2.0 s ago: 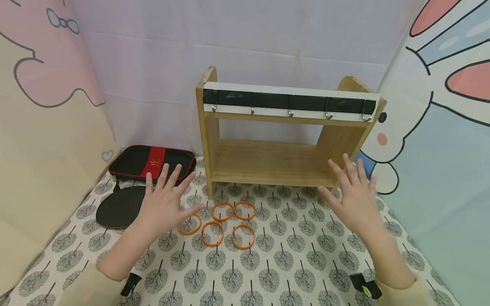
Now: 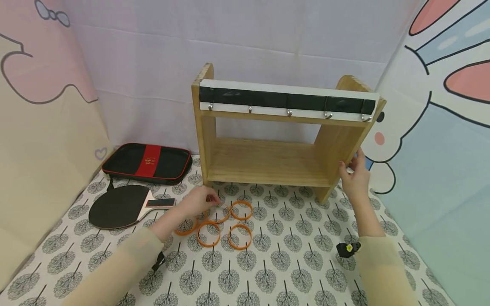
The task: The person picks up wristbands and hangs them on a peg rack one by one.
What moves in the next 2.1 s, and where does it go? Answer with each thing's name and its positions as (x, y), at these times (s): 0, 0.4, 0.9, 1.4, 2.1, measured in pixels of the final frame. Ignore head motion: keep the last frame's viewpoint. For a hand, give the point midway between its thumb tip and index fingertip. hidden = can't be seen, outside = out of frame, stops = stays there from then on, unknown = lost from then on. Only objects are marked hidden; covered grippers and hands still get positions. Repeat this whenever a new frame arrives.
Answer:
orange wristband: (219, 213) (221, 209) (245, 200) (284, 174) (337, 152)
left hand: (217, 204) (220, 198) (243, 191) (275, 165) (322, 147)

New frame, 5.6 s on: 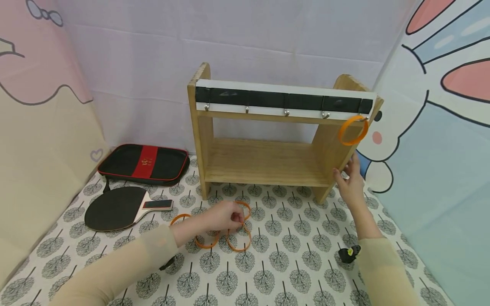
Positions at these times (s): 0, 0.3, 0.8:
orange wristband: (239, 237) (247, 223) (277, 188)
left hand: (240, 225) (250, 211) (283, 177)

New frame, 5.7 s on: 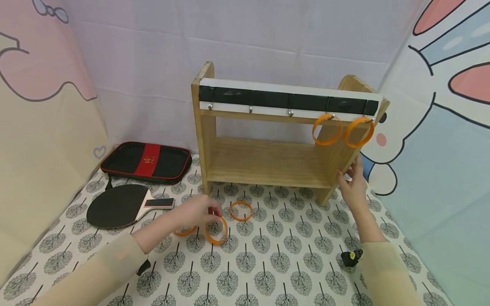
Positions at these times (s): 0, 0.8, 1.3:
orange wristband: (216, 229) (260, 187) (282, 153)
left hand: (220, 220) (252, 176) (268, 149)

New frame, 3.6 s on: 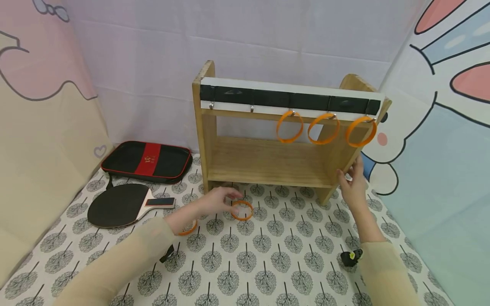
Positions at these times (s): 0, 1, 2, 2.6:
orange wristband: (242, 210) (241, 213) (236, 211) (239, 184)
left hand: (240, 204) (238, 209) (234, 201) (236, 173)

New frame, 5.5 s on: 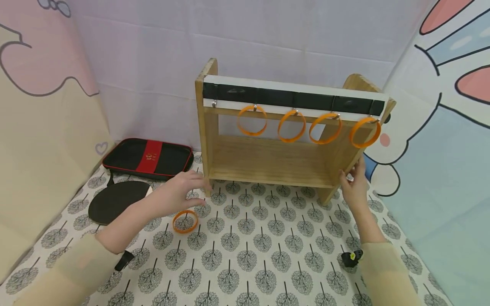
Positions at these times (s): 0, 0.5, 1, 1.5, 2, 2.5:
orange wristband: (185, 222) (185, 222) (184, 221) (185, 221) (196, 211) (200, 183)
left hand: (208, 201) (194, 215) (193, 214) (194, 213) (196, 201) (197, 174)

